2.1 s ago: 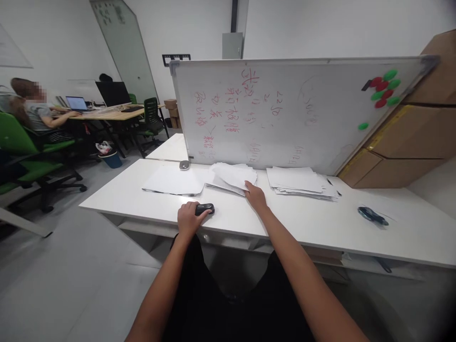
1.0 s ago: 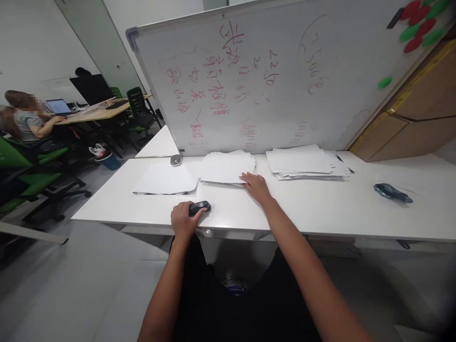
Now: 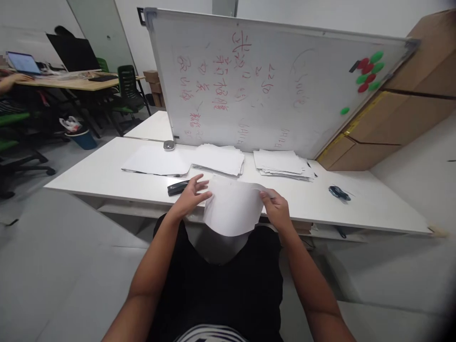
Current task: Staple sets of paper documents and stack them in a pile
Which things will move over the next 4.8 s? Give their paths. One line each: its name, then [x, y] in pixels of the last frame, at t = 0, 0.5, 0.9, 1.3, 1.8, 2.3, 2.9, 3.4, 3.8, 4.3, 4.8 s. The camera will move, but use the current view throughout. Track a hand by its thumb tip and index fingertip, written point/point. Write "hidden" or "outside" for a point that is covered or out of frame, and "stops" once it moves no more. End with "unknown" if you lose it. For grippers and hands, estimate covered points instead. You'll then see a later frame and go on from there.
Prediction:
black stapler: [180, 187] [180, 187] [180, 187] [183, 187] [187, 193] [187, 193] [188, 193] [190, 191] [183, 193] [187, 192] [193, 193]
set of white paper sheets: [232, 206] [233, 184] [231, 187] [227, 211] [226, 200] [224, 200] [215, 202] [213, 201] [214, 199] [214, 199] [218, 203]
left hand: [210, 194]/[203, 176] [215, 187]/[209, 186] [214, 194]/[211, 195] [190, 189]/[182, 182] [186, 193]/[183, 189] [188, 193]/[184, 189] [189, 194]/[185, 189] [195, 171]/[191, 180] [208, 179]/[203, 184] [184, 163]/[186, 174] [198, 178]/[191, 186]
right hand: [262, 194]/[256, 192] [248, 191]/[253, 182] [251, 191]/[250, 194] [253, 210]/[251, 209] [250, 202]/[250, 201] [246, 203]/[245, 200] [238, 201]/[237, 198] [234, 201]/[234, 199] [235, 201]/[238, 200] [237, 198]/[235, 197] [241, 201]/[241, 198]

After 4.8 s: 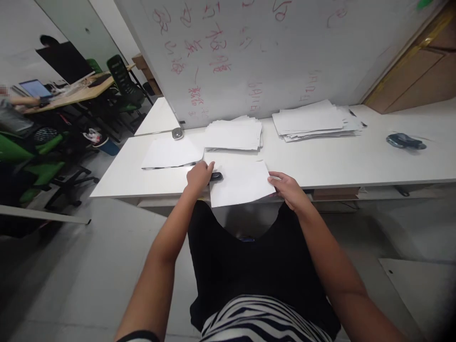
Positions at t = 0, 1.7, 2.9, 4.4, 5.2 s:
black stapler: [212, 177] [209, 171] [210, 169] [209, 171] [201, 176]
set of white paper sheets: [241, 182] hidden [303, 119] stops
left hand: [214, 160]/[209, 170] [213, 174]/[203, 171] [211, 173]/[203, 170] [212, 173]/[203, 171] [233, 144]/[230, 130]

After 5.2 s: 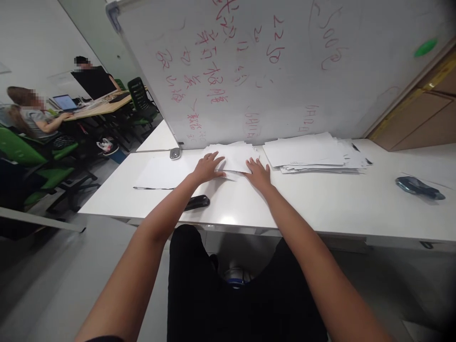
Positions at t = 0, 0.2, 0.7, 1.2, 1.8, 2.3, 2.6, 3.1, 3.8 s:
set of white paper sheets: [234, 161] [233, 160] [233, 164] [231, 186] [250, 251] [256, 210] [241, 202] [253, 205] [248, 229]
left hand: [225, 175]/[224, 159] [227, 174]/[224, 162] [225, 163]/[222, 164] [226, 203]/[225, 183] [232, 257]/[243, 255] [214, 231]/[195, 198] [220, 212]/[220, 202] [228, 220]/[229, 211] [202, 208]/[199, 199]
right hand: [242, 172]/[245, 162] [246, 172]/[245, 162] [241, 170]/[244, 159] [255, 192]/[247, 184] [291, 259]/[277, 250] [275, 221]/[279, 211] [257, 213]/[264, 203] [265, 220]/[270, 209] [264, 243]/[266, 244]

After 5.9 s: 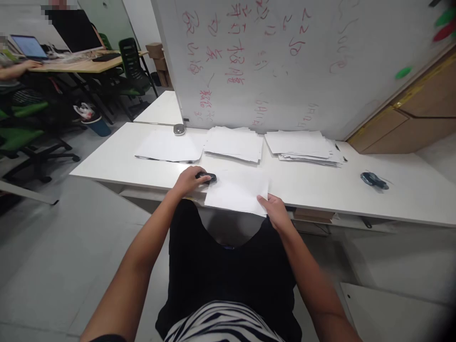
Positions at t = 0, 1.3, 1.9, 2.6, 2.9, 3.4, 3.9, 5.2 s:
set of white paper sheets: [238, 191] [291, 141] [298, 143] stops
set of white paper sheets: hidden hidden [235, 142] [235, 142] [235, 142] [237, 140] [239, 139] [250, 206]
left hand: [211, 177]/[207, 173] [210, 170]/[203, 170] [208, 170]/[202, 169] [208, 169]/[202, 169] [208, 169]/[202, 169] [208, 169]/[202, 169] [209, 170]/[203, 170] [226, 205]/[233, 209]
right hand: [258, 195]/[255, 194] [304, 133]/[318, 122] [244, 155]/[246, 146] [242, 156]/[245, 150] [245, 154]/[244, 155] unknown

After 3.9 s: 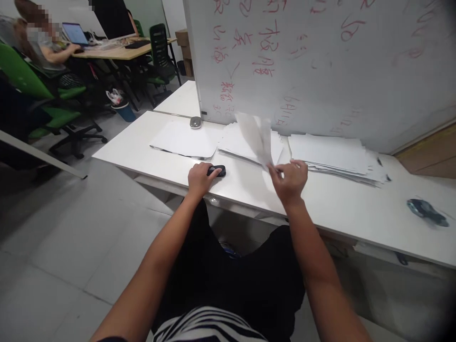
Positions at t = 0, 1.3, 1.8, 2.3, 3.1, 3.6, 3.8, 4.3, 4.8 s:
set of white paper sheets: [256, 141] [259, 217] [269, 174] [261, 184] [261, 185] [271, 190] [269, 194] [254, 207] [240, 195]
left hand: [219, 170]/[213, 169] [232, 213]/[239, 216] [242, 177]/[241, 170] [242, 188]/[241, 182] [241, 186]/[241, 184] [240, 189]/[243, 183] [225, 179]/[223, 164] [213, 178]/[211, 170] [213, 182]/[213, 172]
right hand: [269, 167]/[270, 172] [289, 234]/[291, 224] [292, 189]/[295, 183] [275, 197]/[281, 191] [279, 195]/[282, 189] [292, 203]/[294, 193] [290, 207]/[292, 198] [277, 214]/[277, 207] [261, 201]/[261, 196]

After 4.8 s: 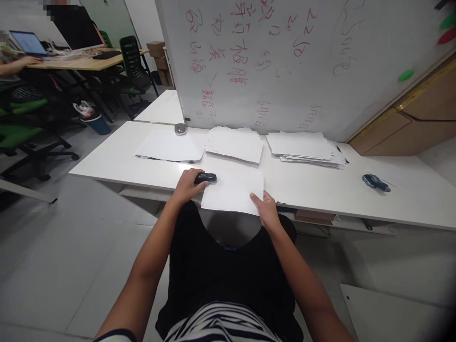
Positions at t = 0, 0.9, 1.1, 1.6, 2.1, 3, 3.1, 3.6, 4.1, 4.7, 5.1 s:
set of white paper sheets: [233, 191] [234, 193] [232, 190] [243, 187] [275, 199] [298, 145] stops
left hand: [206, 182]/[205, 173] [219, 161]/[216, 152] [204, 149]/[206, 147] [206, 175]/[200, 171] stops
right hand: [252, 193]/[251, 190] [251, 192]/[251, 190] [251, 193]/[251, 190] [263, 189]/[263, 185] [295, 205]/[295, 201] [301, 138]/[320, 127] [282, 140]/[292, 132] [248, 159]/[246, 154] [248, 158]/[247, 154] [248, 158]/[245, 155] [249, 157]/[245, 159]

